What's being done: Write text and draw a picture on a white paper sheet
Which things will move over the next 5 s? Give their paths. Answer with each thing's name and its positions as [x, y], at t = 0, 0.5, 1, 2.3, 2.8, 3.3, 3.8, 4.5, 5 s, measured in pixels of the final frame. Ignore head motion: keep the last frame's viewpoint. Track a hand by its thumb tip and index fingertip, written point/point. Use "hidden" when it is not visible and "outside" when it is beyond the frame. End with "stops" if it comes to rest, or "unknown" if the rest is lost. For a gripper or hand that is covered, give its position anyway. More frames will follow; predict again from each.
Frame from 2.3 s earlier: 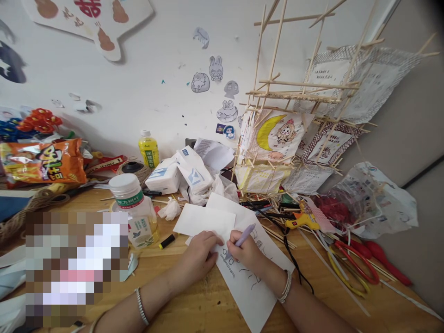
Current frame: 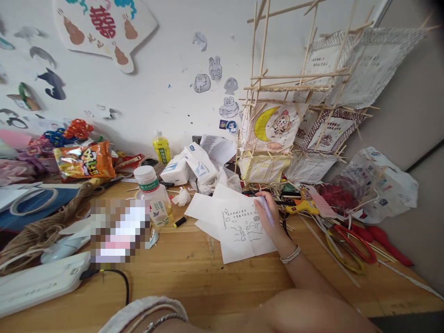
purple pen: [266, 210] [267, 211] [268, 211] [244, 223] [244, 225] [245, 224] [245, 223] [244, 223] [252, 219]
right hand: [257, 202]/[256, 198] [257, 200]/[257, 196] [259, 200]/[257, 194] [230, 227]/[239, 232] [230, 228]/[239, 232] [230, 228]/[240, 232] [230, 227]/[239, 232] [231, 227]/[240, 231] [235, 221]/[241, 230]

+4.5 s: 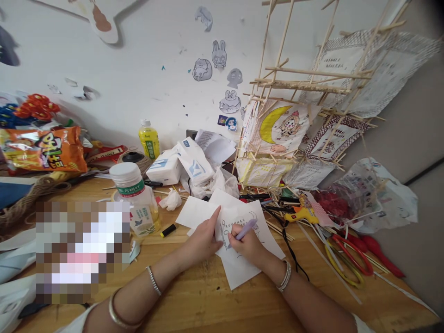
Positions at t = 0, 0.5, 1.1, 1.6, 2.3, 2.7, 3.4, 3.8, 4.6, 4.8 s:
purple pen: [243, 231] [254, 228] [245, 234] [244, 233] [244, 233] [244, 232] [251, 230] [245, 234] [244, 234] [249, 232]
left hand: [219, 243]/[219, 206] [220, 240]/[219, 203] [220, 247]/[223, 208] [220, 246]/[224, 209] [220, 246]/[224, 210] [220, 246]/[225, 211] [219, 243]/[224, 211] [220, 247]/[226, 214] stops

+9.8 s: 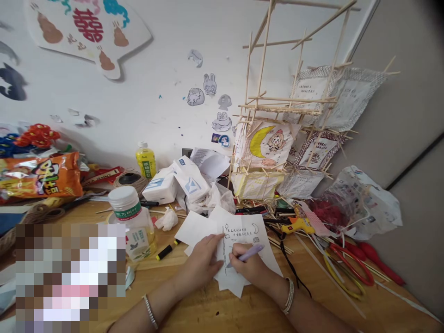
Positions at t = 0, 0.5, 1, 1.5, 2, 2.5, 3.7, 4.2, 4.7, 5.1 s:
purple pen: [247, 254] [247, 255] [247, 255] [247, 252] [275, 233] [277, 230] [285, 232] [266, 241] [264, 253] [261, 242]
white paper sheet with text and drawing: [245, 253] [245, 253] [245, 253] [245, 253] [243, 251] [243, 247] [232, 230] [219, 256] [215, 266] [217, 271]
left hand: [217, 262]/[226, 236] [218, 264]/[227, 238] [218, 265]/[226, 238] [218, 265]/[227, 238] [215, 247]/[225, 233] [219, 236]/[217, 220] [213, 230]/[204, 215] unknown
right hand: [230, 256]/[241, 262] [231, 256]/[241, 262] [231, 258]/[242, 263] [230, 257]/[240, 263] [260, 215]/[255, 214] [263, 212]/[260, 214] [267, 211]/[267, 208] [255, 240]/[250, 235] [245, 249]/[240, 250] [243, 232]/[237, 234]

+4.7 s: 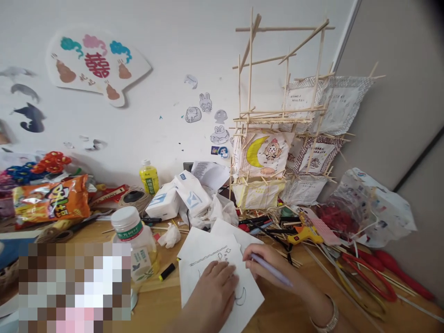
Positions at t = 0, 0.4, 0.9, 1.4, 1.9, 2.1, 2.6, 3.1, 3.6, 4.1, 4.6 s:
purple pen: [269, 268] [266, 256] [257, 257] [258, 259] [258, 261] [257, 260] stops
white paper sheet with text and drawing: [219, 285] [223, 289] [222, 298] [225, 307] stops
left hand: [232, 291]/[243, 283] [238, 310]/[245, 283] [243, 310]/[247, 288] [250, 328]/[251, 299] [250, 326]/[250, 297] stops
right hand: [249, 265]/[245, 266] [246, 246]/[241, 248] [237, 254]/[238, 256] [240, 258]/[250, 267] [240, 259]/[248, 268] [241, 259]/[248, 268] [241, 260]/[248, 266] stops

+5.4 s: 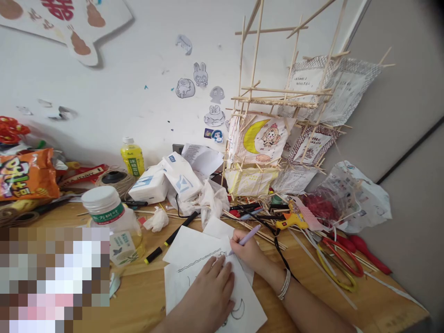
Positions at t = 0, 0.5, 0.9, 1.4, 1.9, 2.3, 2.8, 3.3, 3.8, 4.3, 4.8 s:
left hand: [236, 302]/[235, 277] [239, 303]/[235, 280] [238, 304]/[235, 279] [234, 293]/[233, 270] [234, 294]/[233, 271] [234, 294]/[233, 270] [233, 294]/[233, 270] [233, 293]/[233, 270] [230, 286]/[231, 267] stops

